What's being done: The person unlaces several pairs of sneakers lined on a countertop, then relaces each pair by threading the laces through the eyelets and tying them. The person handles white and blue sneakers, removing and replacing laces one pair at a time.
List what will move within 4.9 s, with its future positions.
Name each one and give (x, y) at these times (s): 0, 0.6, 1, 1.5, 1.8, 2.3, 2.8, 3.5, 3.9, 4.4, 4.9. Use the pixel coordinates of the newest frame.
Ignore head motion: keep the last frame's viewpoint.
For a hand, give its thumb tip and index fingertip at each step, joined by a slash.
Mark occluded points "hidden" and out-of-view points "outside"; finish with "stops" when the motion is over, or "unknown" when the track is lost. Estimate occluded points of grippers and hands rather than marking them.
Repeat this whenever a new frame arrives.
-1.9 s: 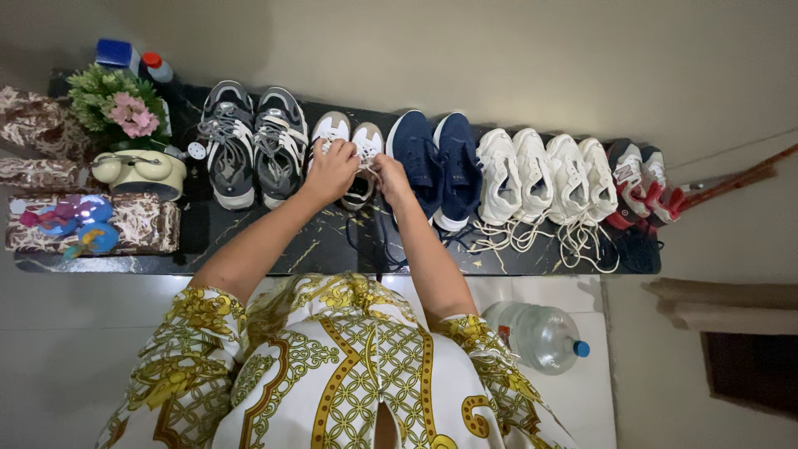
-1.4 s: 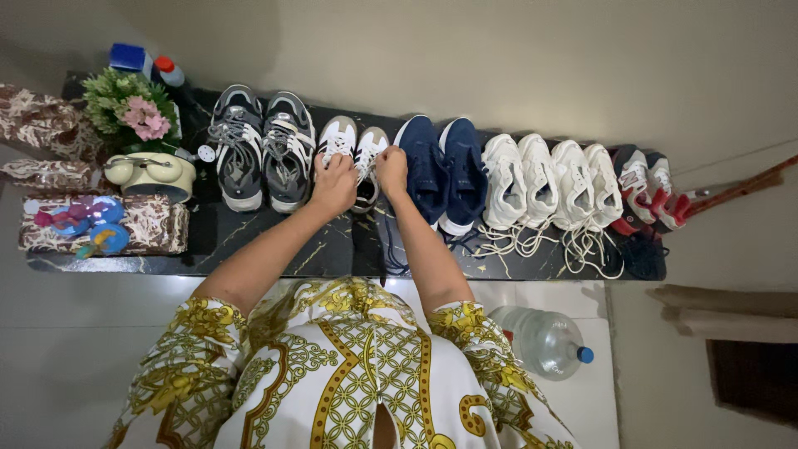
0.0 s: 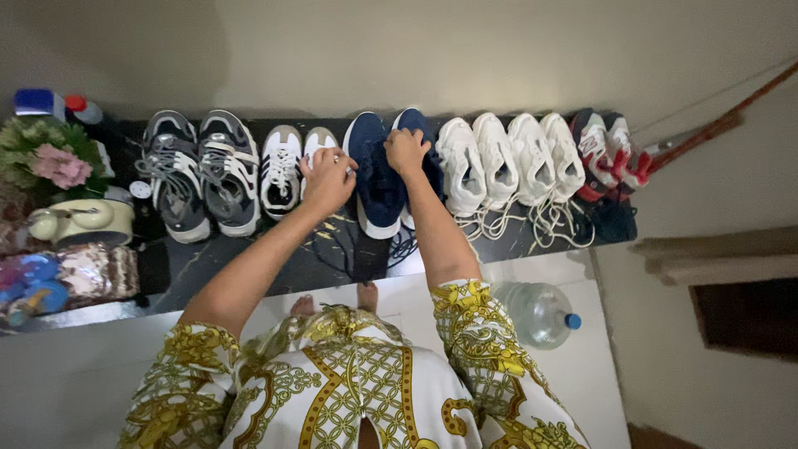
navy blue sneaker: (373, 175) (373, 175) (373, 175) (338, 189) (343, 192) stops
navy blue shoelace: (345, 247) (379, 132) (388, 136) (350, 151) (353, 153) (353, 159) (353, 160) (355, 157) (354, 158) (352, 153) (340, 148)
left hand: (353, 176)/(353, 168) (366, 137)/(364, 146) (343, 150)/(345, 147) (336, 171)/(335, 164) (343, 172)/(342, 160) (351, 170)/(345, 160) (343, 165)/(343, 164) (344, 165)/(343, 164) (345, 166)/(344, 162) (345, 157)/(341, 159) (345, 185)/(336, 138)
right hand: (387, 144)/(391, 141) (394, 117)/(390, 123) (406, 92)/(394, 91) (361, 144)/(360, 143) (365, 147)/(364, 145) (359, 155)/(360, 155) (359, 162)/(359, 158) (359, 158)/(361, 156) (360, 160)/(360, 159) (351, 166)/(347, 153) (338, 147)/(345, 148)

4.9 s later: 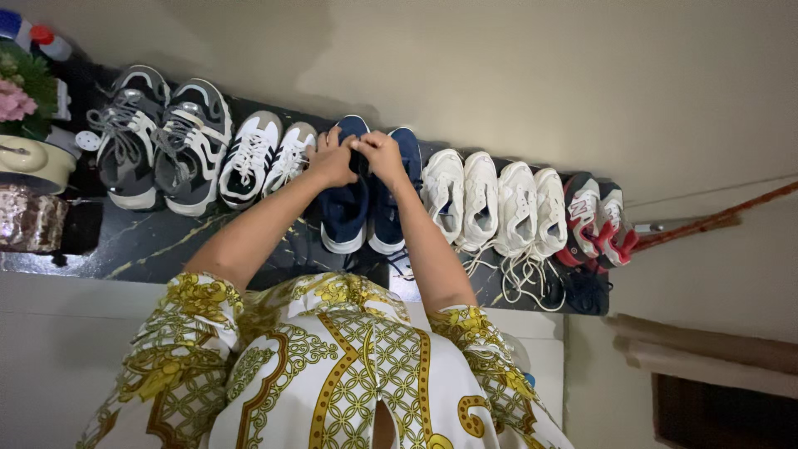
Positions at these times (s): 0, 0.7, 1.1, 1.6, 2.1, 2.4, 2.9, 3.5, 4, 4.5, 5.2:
navy blue shoelace: (354, 146) (410, 103) (367, 153) (349, 160) (347, 161) (347, 158) (346, 144) (361, 105) (355, 80) (355, 68) (357, 66)
left hand: (352, 181)/(352, 137) (350, 178)/(348, 140) (341, 174)/(331, 155) (340, 165)/(337, 156) (343, 164)/(341, 158) (343, 155)/(339, 159) (339, 135)/(336, 136) (350, 179)/(342, 148) (354, 172)/(340, 148) (357, 163)/(340, 151) (380, 35)/(379, 59)
right hand: (354, 144)/(360, 147) (461, 50)/(449, 43) (359, 131)/(361, 126) (359, 155)/(359, 158) (353, 160)/(354, 159) (351, 159)/(354, 157) (352, 162)/(355, 141) (353, 113)/(352, 125) (373, 56)/(363, 58) (386, 59)/(377, 51) (383, 127)/(375, 138)

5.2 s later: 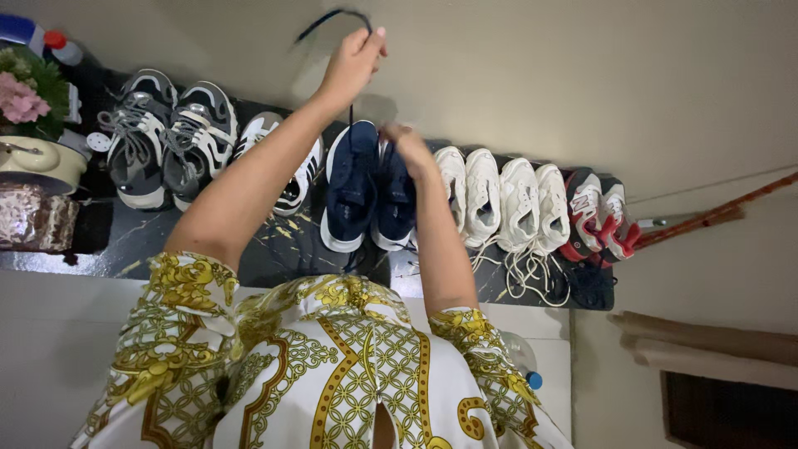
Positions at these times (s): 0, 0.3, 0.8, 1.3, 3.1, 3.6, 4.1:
navy blue shoelace: (359, 62) (401, 74) (385, 47) (399, 62) (379, 50) (387, 48) (419, 83)
left hand: (382, 32)/(381, 56) (401, 5)/(406, 29) outside/(396, 3) outside outside unknown
right hand: (386, 125)/(378, 135) (441, 35)/(425, 50) (433, 23)/outside (424, 27)/(426, 17) outside outside outside

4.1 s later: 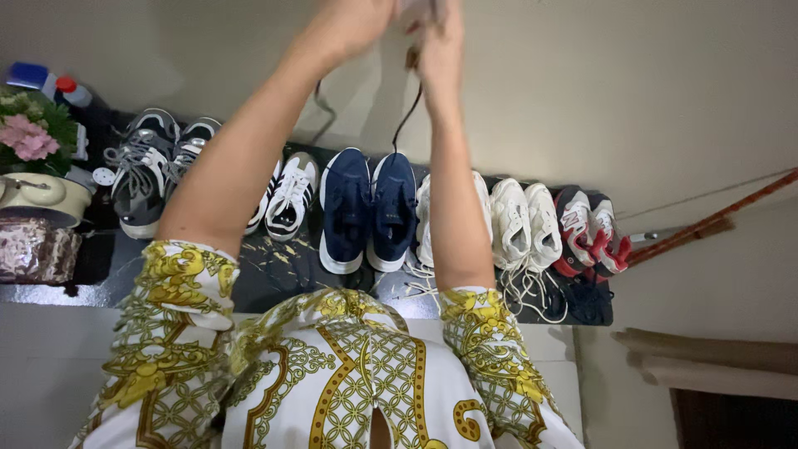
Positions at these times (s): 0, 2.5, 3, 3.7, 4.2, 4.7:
navy blue sneaker: (345, 211) (345, 211) (345, 211) (345, 211) (350, 189) (348, 191)
navy blue shoelace: (411, 106) (380, 64) (398, 86) (415, 106) (376, 134) (363, 131)
right hand: (430, 27)/(417, 17) outside unknown

